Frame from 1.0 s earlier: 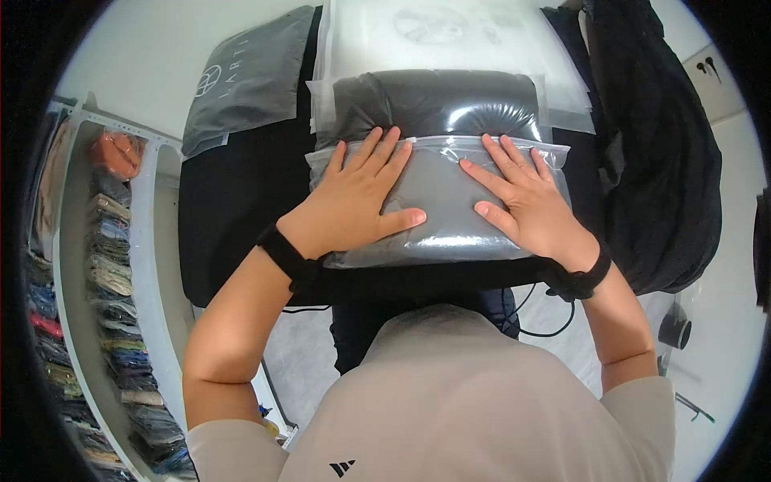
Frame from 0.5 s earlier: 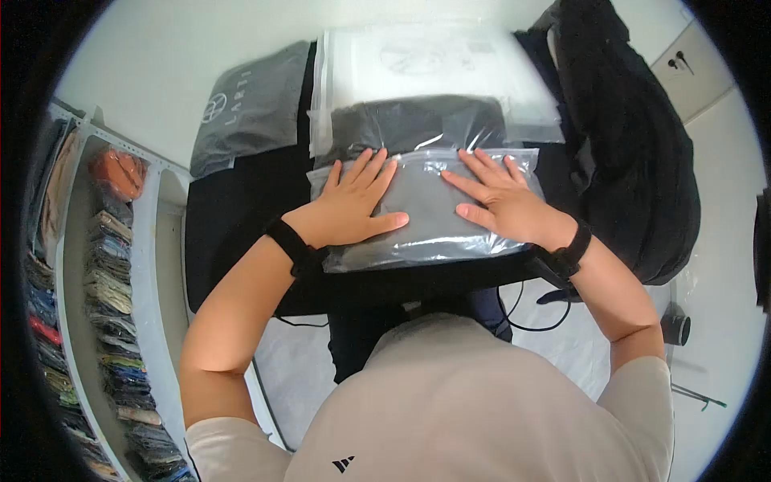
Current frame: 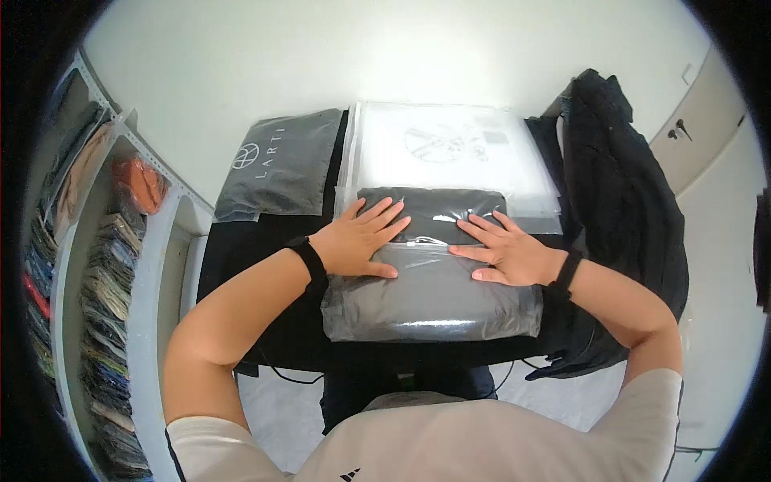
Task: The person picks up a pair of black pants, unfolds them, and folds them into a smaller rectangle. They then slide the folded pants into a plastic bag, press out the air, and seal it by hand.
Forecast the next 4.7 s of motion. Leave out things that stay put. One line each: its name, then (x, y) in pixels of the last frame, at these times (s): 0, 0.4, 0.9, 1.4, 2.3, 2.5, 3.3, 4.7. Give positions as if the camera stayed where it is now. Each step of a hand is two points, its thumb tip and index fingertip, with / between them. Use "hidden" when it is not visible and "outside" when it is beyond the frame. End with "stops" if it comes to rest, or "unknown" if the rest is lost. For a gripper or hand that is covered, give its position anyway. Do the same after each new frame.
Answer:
clear zip bag with folded black pants: (431, 263) (428, 260) (431, 268) (437, 270) (437, 275) (437, 273) (441, 246) (432, 326)
left hand: (395, 275)/(405, 217) (394, 277)/(403, 223) (393, 276)/(403, 226) (410, 240)/(402, 238) (379, 350)/(394, 298) (375, 341)/(383, 291) (343, 314)/(350, 251) (365, 302)/(359, 289)

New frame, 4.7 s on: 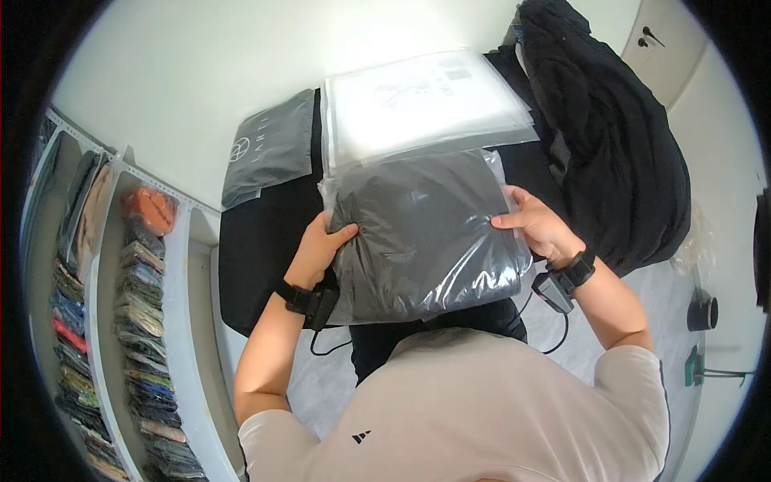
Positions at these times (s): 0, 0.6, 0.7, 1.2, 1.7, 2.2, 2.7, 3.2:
clear zip bag with folded black pants: (422, 236) (417, 232) (416, 232) (415, 232) (406, 245) (247, 111) (260, 140) (262, 137)
left hand: (356, 227)/(352, 220) (341, 229)/(338, 240) (338, 228)/(337, 237) (329, 209)/(350, 217) (346, 232)/(363, 228) (194, 141)/(208, 131) (237, 159)/(246, 159) (233, 157)/(245, 157)
right hand: (492, 220)/(489, 193) (475, 156)/(481, 170) (474, 156)/(484, 171) (496, 236)/(505, 198) (490, 233)/(488, 204) (514, 178)/(501, 181) (506, 204)/(503, 206) (506, 204)/(502, 205)

